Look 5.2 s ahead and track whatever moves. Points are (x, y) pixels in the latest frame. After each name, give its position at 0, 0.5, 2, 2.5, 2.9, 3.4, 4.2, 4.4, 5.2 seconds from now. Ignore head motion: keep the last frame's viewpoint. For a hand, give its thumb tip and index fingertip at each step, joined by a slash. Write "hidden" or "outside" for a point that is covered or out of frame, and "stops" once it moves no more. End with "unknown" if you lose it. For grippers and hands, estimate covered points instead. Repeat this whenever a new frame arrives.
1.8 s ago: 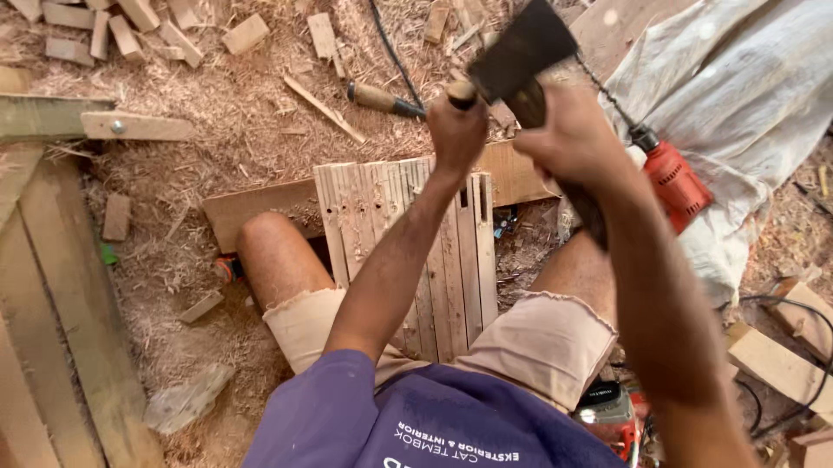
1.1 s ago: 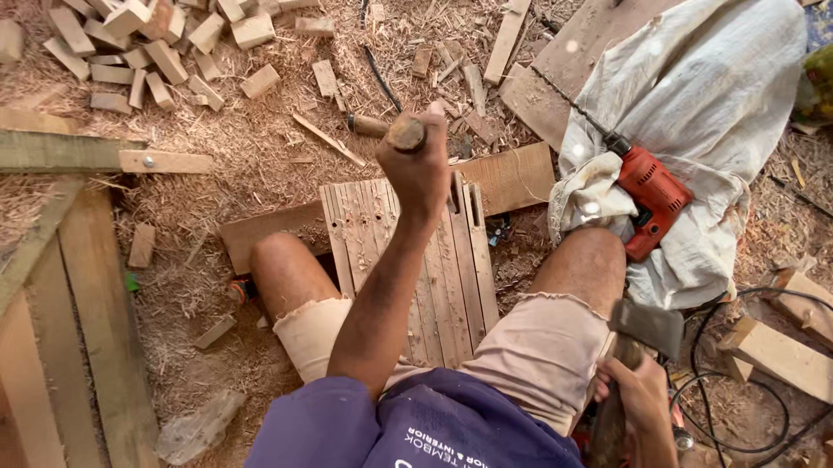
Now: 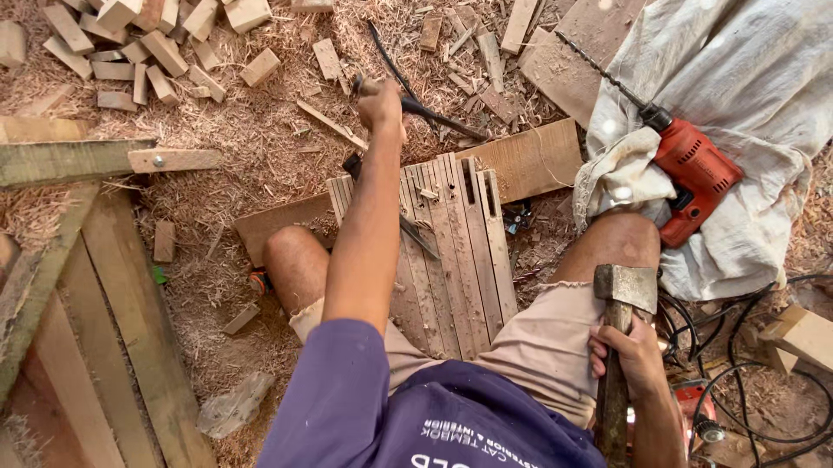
hatchet with wooden handle: (620, 309) (624, 298) (528, 152) (497, 161) (568, 168) (558, 173) (524, 161) (626, 184) (638, 212)
wide chisel with light wooden handle: (414, 107) (406, 152) (479, 166) (476, 177) (461, 133) (480, 168) (494, 174) (500, 174) (470, 167)
left hand: (396, 86)/(393, 89) (455, 88)/(450, 91) (523, 120)/(516, 119) (541, 160)/(526, 153) (513, 81)/(508, 91) (533, 131)/(527, 130) (556, 141)/(544, 133) (548, 138)/(538, 122) (515, 124)/(506, 130)
right hand: (594, 328)/(603, 328) (595, 317)/(602, 317) (507, 181)/(525, 152) (511, 204)/(528, 189) (548, 212)/(569, 186) (514, 211)/(539, 193) (527, 203)/(547, 171) (539, 205)/(558, 196) (583, 238)/(604, 218)

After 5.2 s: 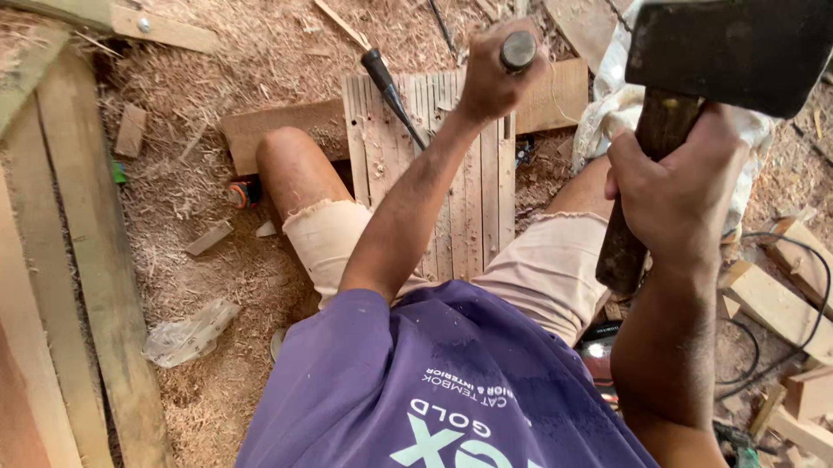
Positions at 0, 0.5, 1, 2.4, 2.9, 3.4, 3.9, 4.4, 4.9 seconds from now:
hatchet with wooden handle: (679, 97) (538, 68) (623, 85) (622, 68) (591, 70) (534, 99) (631, 85) (542, 52) (636, 106)
wide chisel with light wooden handle: (512, 65) (515, 88) (500, 71) (510, 73) (516, 75) (506, 105) (506, 73) (508, 69) (503, 75)
left hand: (541, 51)/(531, 58) (556, 79)/(553, 79) (528, 47)/(524, 51) (546, 60)/(541, 58) (550, 66)/(546, 64) (552, 88)/(548, 90) (535, 51)/(531, 56) (548, 53)/(548, 53) (535, 59)/(525, 67)
right hand: (622, 126)/(643, 108) (537, 108)/(558, 111) (585, 115)/(603, 94) (578, 99)/(601, 66) (556, 95)/(572, 74) (542, 131)/(562, 105) (590, 120)/(613, 90) (543, 91)/(570, 50) (600, 139)/(620, 128)

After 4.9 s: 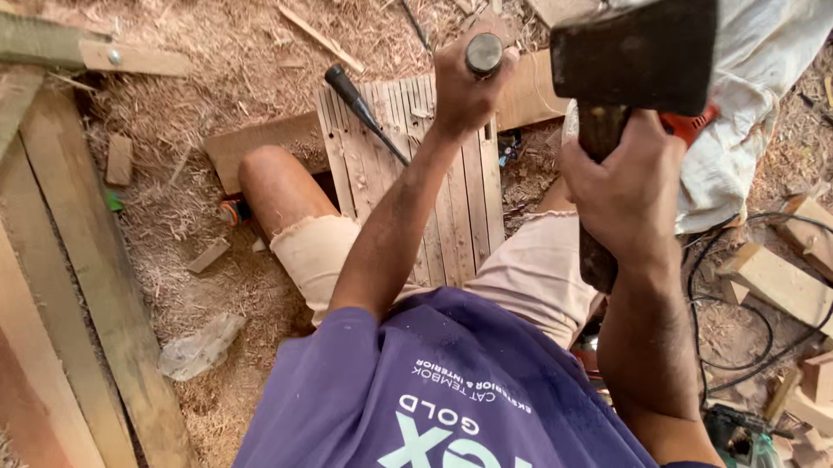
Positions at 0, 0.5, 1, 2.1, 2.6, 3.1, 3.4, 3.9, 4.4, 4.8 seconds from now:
hatchet with wooden handle: (609, 101) (543, 89) (637, 100) (587, 216) (600, 201) (630, 156) (629, 150) (533, 113) (500, 100) (576, 124)
wide chisel with light wooden handle: (479, 70) (484, 68) (478, 69) (508, 53) (497, 73) (496, 83) (493, 93) (474, 59) (508, 123) (529, 84)
left hand: (510, 50)/(501, 60) (521, 42)/(522, 51) (511, 53)/(505, 62) (522, 13)/(508, 10) (503, 43)/(495, 49) (502, 52)/(494, 56) (501, 76)/(490, 61) (472, 10)/(471, 35) (482, 103)/(477, 95) (471, 48)/(466, 55)
right hand: (573, 139)/(595, 126) (526, 138)/(550, 110) (567, 132)/(583, 117) (554, 238)/(566, 221) (565, 224)/(585, 190) (579, 187)/(591, 181) (561, 178)/(586, 143) (517, 163)/(537, 151) (510, 139)/(525, 128) (554, 164)/(574, 142)

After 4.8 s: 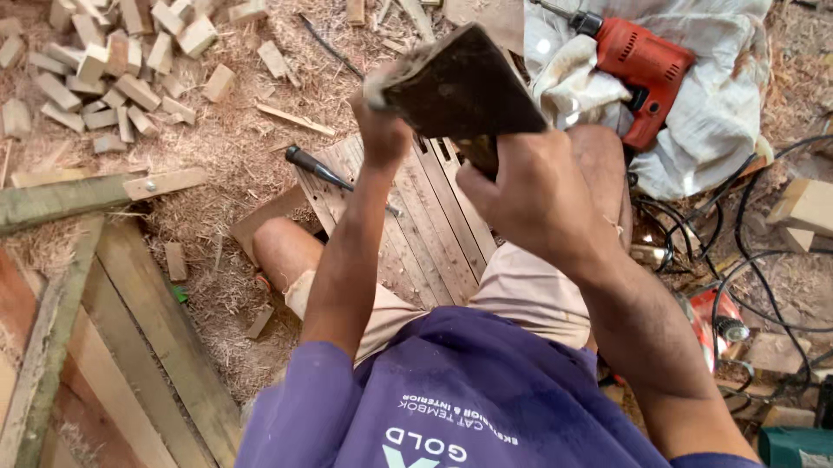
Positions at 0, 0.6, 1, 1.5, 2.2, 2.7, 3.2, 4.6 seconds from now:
hatchet with wooden handle: (471, 117) (439, 102) (400, 121) (386, 110) (575, 243) (558, 235) (557, 229) (438, 51)
narrow chisel with black handle: (336, 178) (336, 178) (336, 178) (336, 178) (336, 178) (319, 167) (282, 52) (359, 62)
wide chisel with light wooden handle: (385, 104) (368, 86) (385, 139) (389, 133) (310, 65) (308, 73) stops
left hand: (403, 74)/(401, 82) (391, 62)/(396, 71) (417, 97)/(414, 93) (429, 98)/(413, 87) (285, 46)/(289, 55) (338, 162)/(312, 168) (346, 32)/(346, 49) (405, 13)/(413, 33)
right hand: (464, 160)/(479, 133) (440, 160)/(458, 138) (429, 158)/(436, 128) (413, 141)/(425, 116) (562, 276)/(567, 277) (547, 268)/(555, 265) (545, 261)/(553, 260) (445, 103)/(468, 67)

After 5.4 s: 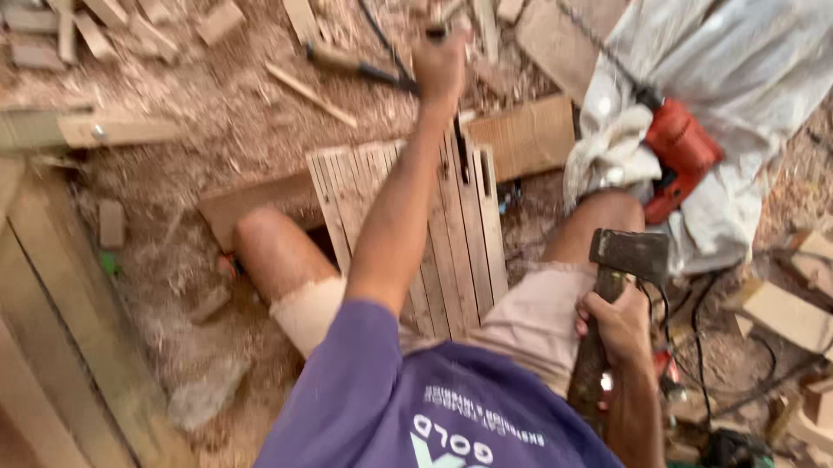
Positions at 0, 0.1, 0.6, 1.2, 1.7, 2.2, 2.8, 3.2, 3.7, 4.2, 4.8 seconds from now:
hatchet with wooden handle: (614, 276) (611, 292) (599, 276) (641, 241) (488, 138) (475, 33) (590, 125) (593, 123) (597, 122) (601, 128) (613, 178)
narrow chisel with black handle: (449, 101) (451, 99) (450, 161) (466, 164) (445, 162) (445, 98) (451, 89) (446, 95) (448, 103) (450, 105) (453, 114)
left hand: (471, 15)/(465, 46) (473, 21)/(468, 52) (450, 59)/(453, 80) (475, 103)/(472, 117) (489, 85)/(481, 84) (474, 39)/(476, 57) (469, 4)/(469, 29) (472, 9)/(468, 37) (462, 3)/(464, 29) (465, 11)/(465, 41) (463, 41)/(462, 57)
right hand: (582, 290)/(589, 295) (579, 303)/(584, 310) (570, 293)/(578, 298) (593, 267)/(597, 271) (499, 179)/(520, 159) (500, 90)/(513, 55) (501, 45)/(503, 34) unknown

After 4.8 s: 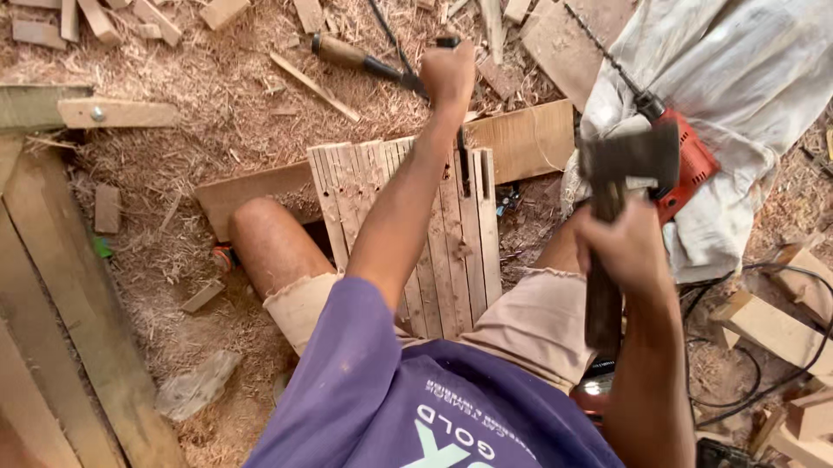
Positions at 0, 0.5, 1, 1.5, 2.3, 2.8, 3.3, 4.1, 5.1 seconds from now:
hatchet with wooden handle: (612, 187) (605, 313) (648, 280) (529, 179) (597, 299) (574, 254) (577, 305) (586, 287) (586, 289)
narrow chisel with black handle: (457, 117) (435, 142) (485, 159) (464, 164) (467, 239) (472, 202) (471, 208) (465, 149) (462, 128)
left hand: (470, 44)/(468, 60) (453, 94)/(455, 115) (500, 126)/(497, 139) (506, 160)/(507, 153) (509, 245)/(494, 253) (507, 203)/(494, 196) (509, 189)/(487, 203) (499, 128)/(482, 151) (496, 112)/(481, 127)
right hand: (580, 220)/(589, 225) (573, 333)/(580, 339) (598, 306)/(607, 313) (521, 235)/(544, 202) (564, 315)/(571, 321) (526, 262)/(533, 268) (554, 319)/(561, 318) (558, 309)/(563, 317) (558, 310)/(562, 309)

